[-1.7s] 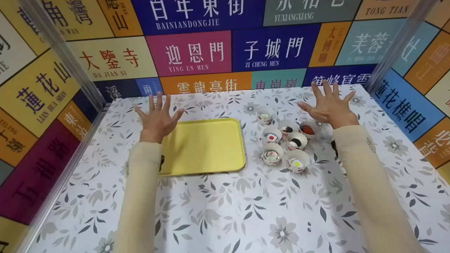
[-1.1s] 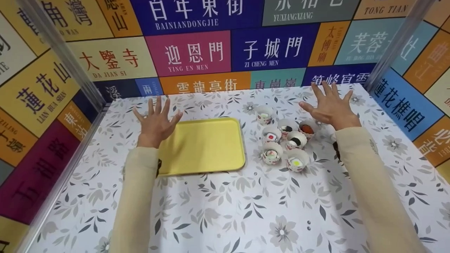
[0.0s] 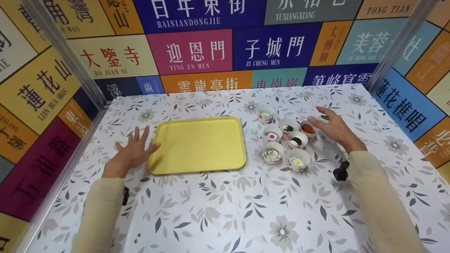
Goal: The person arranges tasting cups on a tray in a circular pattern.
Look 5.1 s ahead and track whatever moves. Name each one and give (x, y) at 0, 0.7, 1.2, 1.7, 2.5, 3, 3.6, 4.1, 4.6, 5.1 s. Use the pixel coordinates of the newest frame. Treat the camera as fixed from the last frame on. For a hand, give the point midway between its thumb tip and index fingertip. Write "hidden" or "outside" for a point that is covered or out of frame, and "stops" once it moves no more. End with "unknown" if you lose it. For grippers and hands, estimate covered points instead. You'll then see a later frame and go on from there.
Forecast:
floral paper cup with red-orange roe sushi: (308, 129) (308, 129) (308, 129) (308, 130) (310, 128) (313, 126) (314, 119) (303, 115) (286, 111) (273, 96)
left hand: (159, 130) (160, 154) stops
right hand: (316, 109) (315, 118) (311, 124) (313, 124) (313, 123) (315, 121) (315, 113) (305, 110) (289, 105) (276, 91)

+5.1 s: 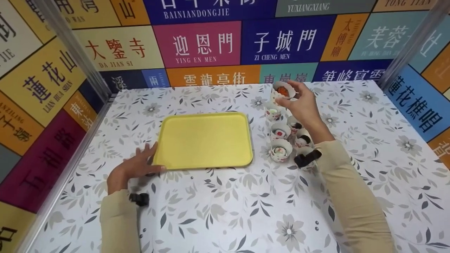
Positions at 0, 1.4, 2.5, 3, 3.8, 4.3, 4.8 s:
floral paper cup with red-orange roe sushi: (283, 92) (231, 100) (205, 119) stops
right hand: (286, 86) (234, 94) (209, 114) (209, 112) (213, 110) (227, 105) (250, 107)

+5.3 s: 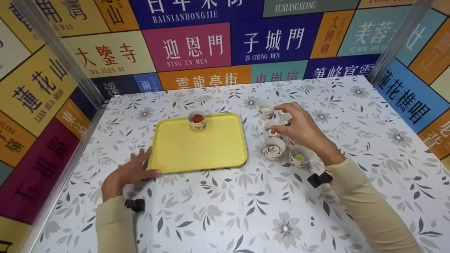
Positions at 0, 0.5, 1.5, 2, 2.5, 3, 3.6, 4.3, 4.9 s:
floral paper cup with yellow-centered sushi: (300, 157) (300, 157) (300, 156) (300, 155) (300, 156) (301, 153) (293, 145) (265, 124) (239, 126)
right hand: (276, 115) (297, 136) (303, 150) (302, 151) (299, 152) (300, 149) (292, 142) (264, 118) (241, 121)

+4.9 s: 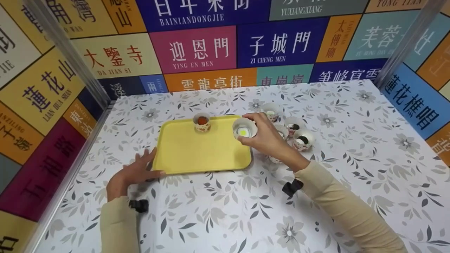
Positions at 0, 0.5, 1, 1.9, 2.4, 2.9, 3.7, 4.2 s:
floral paper cup with yellow-centered sushi: (244, 129) (226, 139) (220, 138) (214, 129) stops
right hand: (245, 124) (228, 135) (222, 135) (218, 125) (218, 124) (220, 119) (233, 116) (255, 113)

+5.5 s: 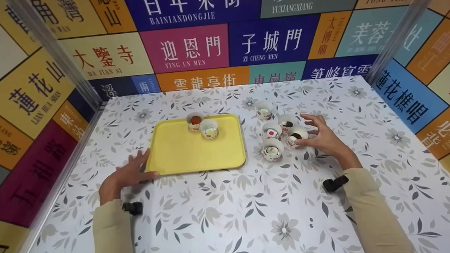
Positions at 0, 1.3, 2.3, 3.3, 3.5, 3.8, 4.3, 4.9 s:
floral paper cup with seaweed-banded rice ball: (297, 137) (297, 137) (297, 134) (285, 125) (276, 123) (259, 125) (239, 129) (224, 136)
right hand: (302, 124) (300, 134) (300, 130) (287, 121) (279, 119) (262, 121) (242, 124) (229, 131)

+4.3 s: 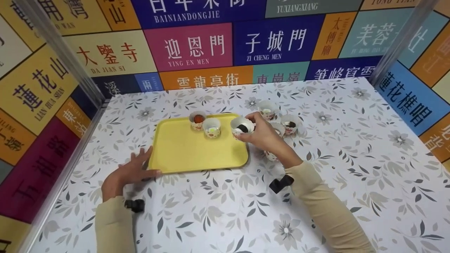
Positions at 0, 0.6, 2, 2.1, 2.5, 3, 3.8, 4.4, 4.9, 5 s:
floral paper cup with seaweed-banded rice ball: (243, 129) (227, 135) (220, 139) stops
right hand: (245, 124) (232, 131) (225, 137) (225, 137) (225, 136) (231, 132) (261, 133) (279, 140) (284, 145) (283, 145)

